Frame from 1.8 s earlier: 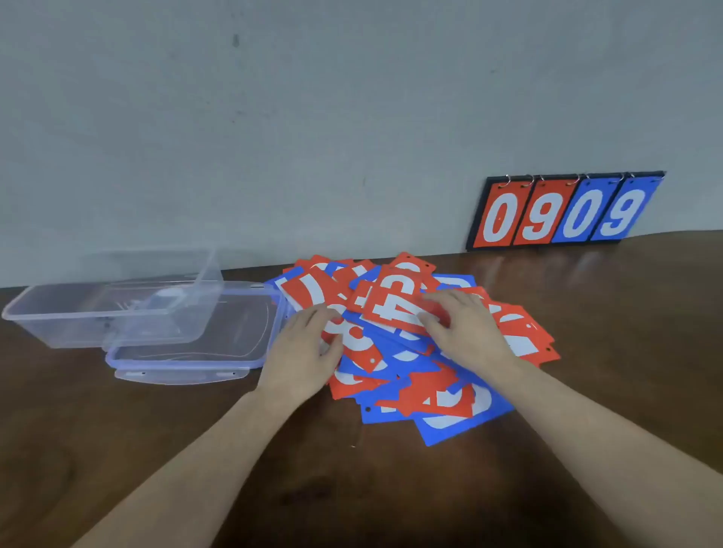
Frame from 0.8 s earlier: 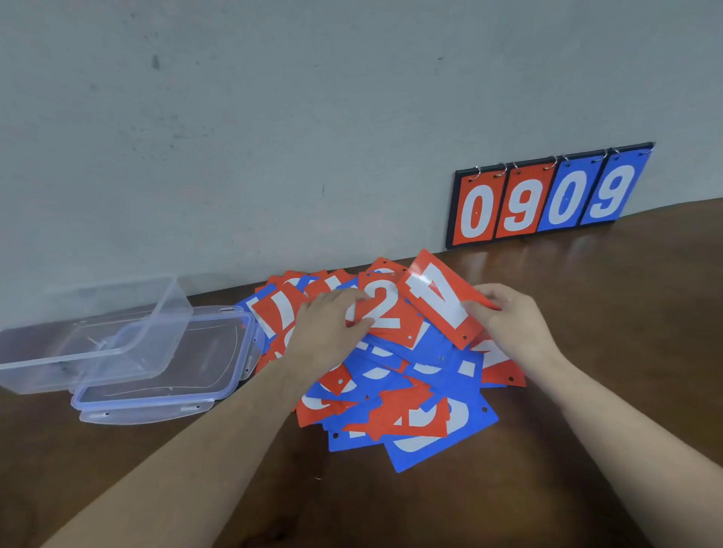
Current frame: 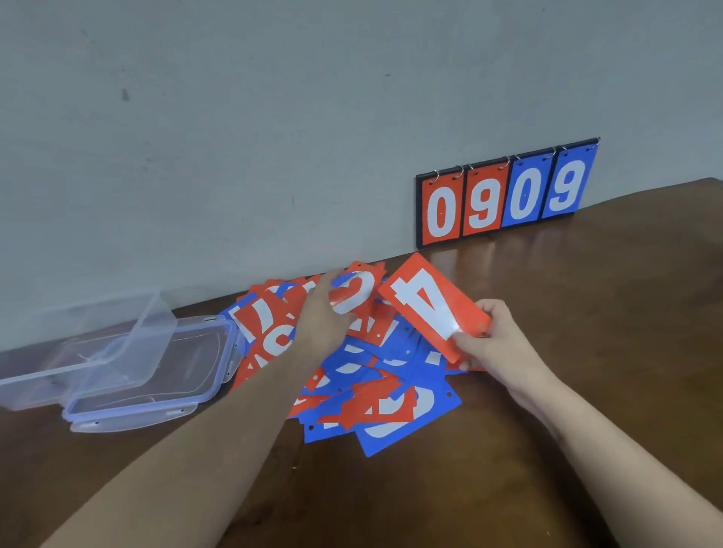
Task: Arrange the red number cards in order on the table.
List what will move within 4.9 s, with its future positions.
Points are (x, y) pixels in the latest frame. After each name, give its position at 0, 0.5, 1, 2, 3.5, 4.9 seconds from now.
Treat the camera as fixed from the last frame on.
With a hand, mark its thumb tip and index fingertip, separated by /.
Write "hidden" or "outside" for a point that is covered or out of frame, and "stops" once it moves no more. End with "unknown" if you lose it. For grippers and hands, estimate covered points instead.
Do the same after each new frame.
red number 4 card: (435, 306) (353, 385) (240, 538) outside (167, 545) (167, 545)
red number 2 card: (354, 292) (214, 412) (81, 537) outside outside outside
red number 4 card: hidden (349, 316) (349, 316) (349, 316) (349, 316) (365, 319)
red number 8 card: (275, 345) (275, 345) (275, 345) (275, 345) (275, 345) (239, 343)
left hand: (353, 314)/(340, 270) (212, 434)/(204, 389) outside/(59, 500) outside (278, 355)/(277, 339) (208, 351)/(194, 334)
right hand: (451, 334)/(463, 314) (378, 348)/(365, 339) (241, 467)/(232, 449) outside (384, 331)/(381, 322) (378, 327)/(385, 300)

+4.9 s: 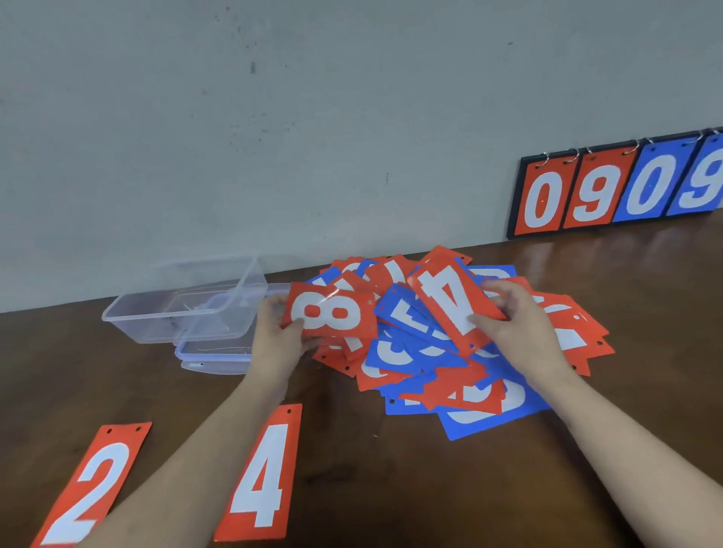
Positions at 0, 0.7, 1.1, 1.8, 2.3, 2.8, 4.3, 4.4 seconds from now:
red number 4 card: (456, 303) (457, 325) (391, 384) (268, 464) (274, 470) stops
red number 8 card: (329, 311) (300, 342) (197, 392) (150, 438) (255, 427) (573, 419) outside outside
left hand: (302, 314)/(291, 297) (291, 374)/(256, 346) (174, 423)/(166, 413) (121, 461)/(119, 450) (229, 447)/(204, 413) (435, 439)/(423, 400) (670, 404)/(682, 381) (628, 397)/(641, 379)
right hand: (469, 313)/(479, 286) (486, 342)/(482, 336) (416, 367)/(415, 359) (266, 436)/(275, 406) (285, 406)/(299, 387) (610, 434)/(615, 403) outside outside

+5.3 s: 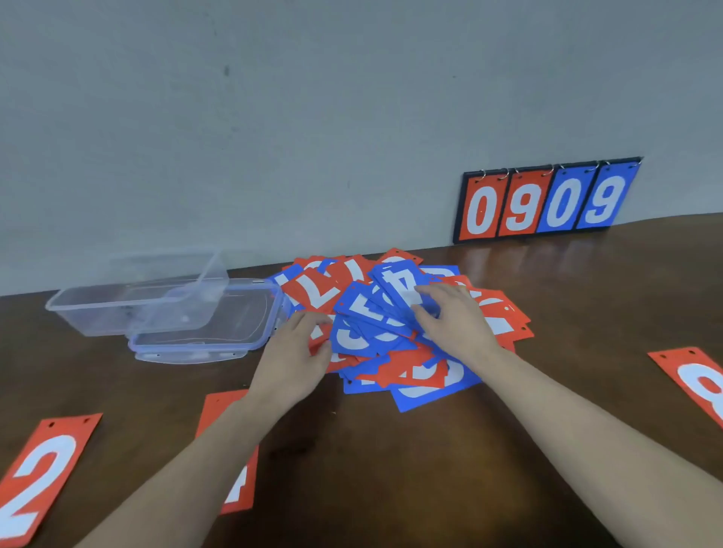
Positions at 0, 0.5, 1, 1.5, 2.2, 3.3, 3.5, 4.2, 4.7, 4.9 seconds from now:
blue number 4 card: (404, 287) (405, 312) (475, 332) (475, 324) (405, 356) (400, 471) (406, 510) outside outside outside
blue number 4 card: hidden (399, 280) (417, 297) (422, 305) (354, 333) (389, 487) (392, 531) outside hidden hidden
left hand: (327, 339)/(330, 320) (363, 306)/(366, 287) (416, 311)/(418, 277) (427, 308)/(426, 284) (370, 335)/(342, 307) (374, 453)/(367, 389) (366, 466)/(367, 428) (282, 520)/(298, 488) (186, 539)/(212, 480) (204, 543)/(233, 482)
right hand: (415, 305)/(417, 286) (427, 338)/(420, 310) (509, 314)/(498, 311) (507, 309)/(502, 306) (421, 327)/(421, 311) (402, 426)/(401, 392) (398, 459)/(388, 424) (306, 543)/(302, 482) outside/(218, 535) outside/(223, 535)

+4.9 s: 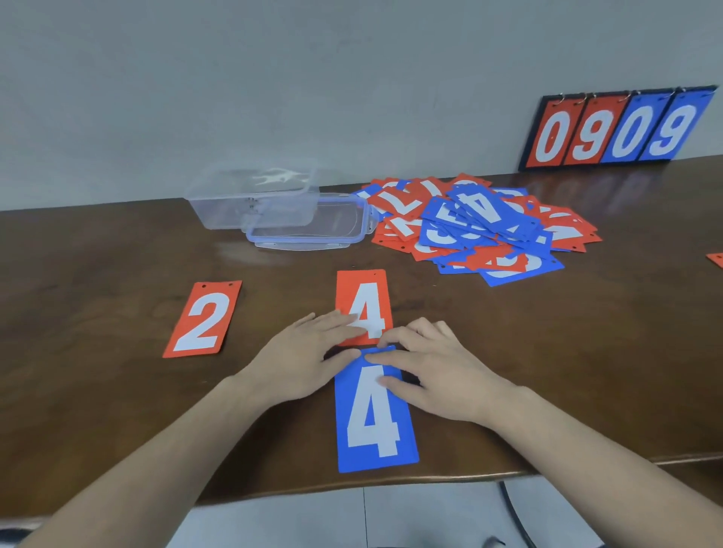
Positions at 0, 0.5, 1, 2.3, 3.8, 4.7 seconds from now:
blue number 4 card: (374, 410) (393, 396) stops
blue number 4 card: (480, 207) (480, 207) (480, 207) (517, 196) (489, 182) (421, 306)
blue number 4 card: hidden hidden hidden (498, 209) (436, 252) (418, 306)
left hand: (360, 349)/(367, 322) (397, 342)/(403, 310) (452, 254)/(451, 239) (491, 180)/(465, 165) (418, 246)/(418, 231) (407, 294)/(398, 279)
right hand: (381, 377)/(367, 351) (431, 350)/(413, 322) (532, 243)/(524, 231) (538, 210)/(529, 213) (523, 198)/(518, 191) (405, 264)/(399, 237)

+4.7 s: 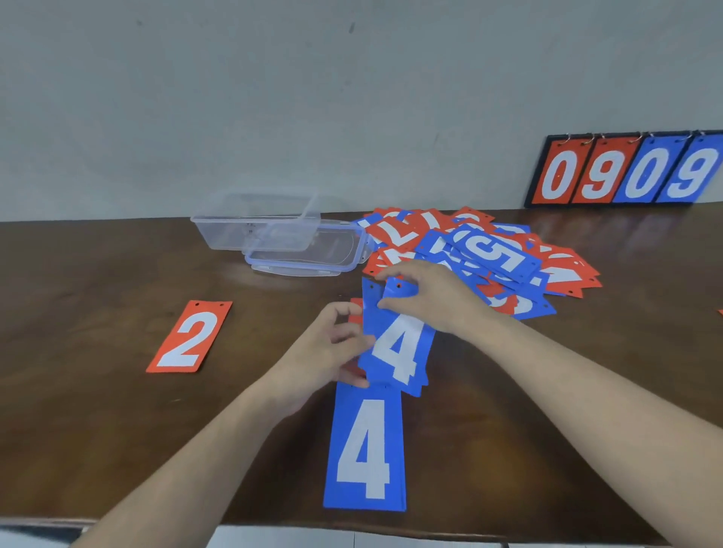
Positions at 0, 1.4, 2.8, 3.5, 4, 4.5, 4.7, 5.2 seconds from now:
blue number 4 card: (400, 342) (349, 442) (349, 442) (349, 442) (349, 442) hidden hidden hidden
blue number 4 card: (469, 284) (469, 284) (456, 280) (411, 284) (367, 364) (365, 445) stops
blue number 5 card: (494, 252) (494, 252) (528, 243) (510, 267) (487, 330) (471, 394) (467, 412) (464, 446)
left hand: (373, 333)/(368, 316) (384, 315)/(382, 304) (460, 301)/(451, 278) (405, 256)/(404, 264) (354, 330)/(357, 310) (366, 402)/(371, 369) (367, 395)/(376, 347) (392, 331)/(398, 309)
right hand: (379, 300)/(377, 273) (448, 317)/(442, 308) (550, 245)/(554, 244) (531, 272)/(525, 261) (492, 292)/(490, 284) (472, 349)/(466, 339) (469, 369)/(464, 355) (469, 355)/(461, 333)

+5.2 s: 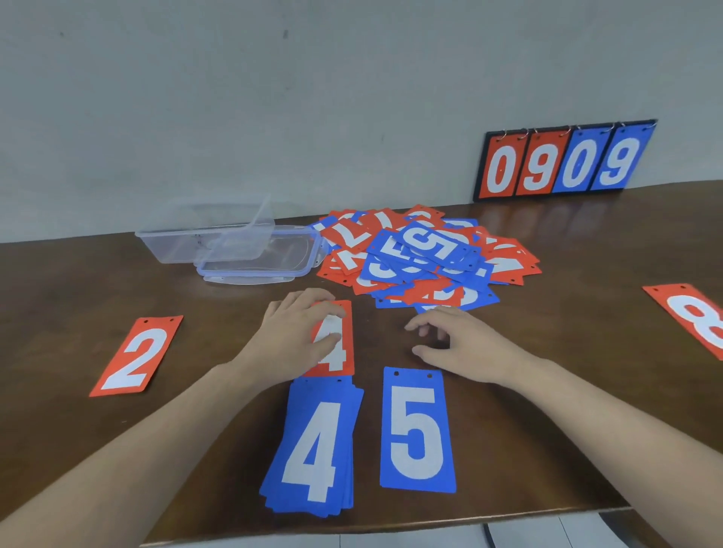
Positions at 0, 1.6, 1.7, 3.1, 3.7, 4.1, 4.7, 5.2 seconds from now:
blue number 5 card: (432, 243) (443, 232) (446, 231) (494, 330) (420, 434) (415, 431) stops
red number 7 card: (349, 234) hidden (359, 239) (321, 303) (319, 339) (421, 336) (566, 327) (597, 327)
right hand: (413, 348)/(407, 327) (458, 244)/(457, 216) (461, 241)/(463, 223) (514, 337)/(515, 321) (414, 395)/(406, 358) (473, 313)/(467, 307) (586, 310)/(585, 289) (630, 315)/(627, 301)

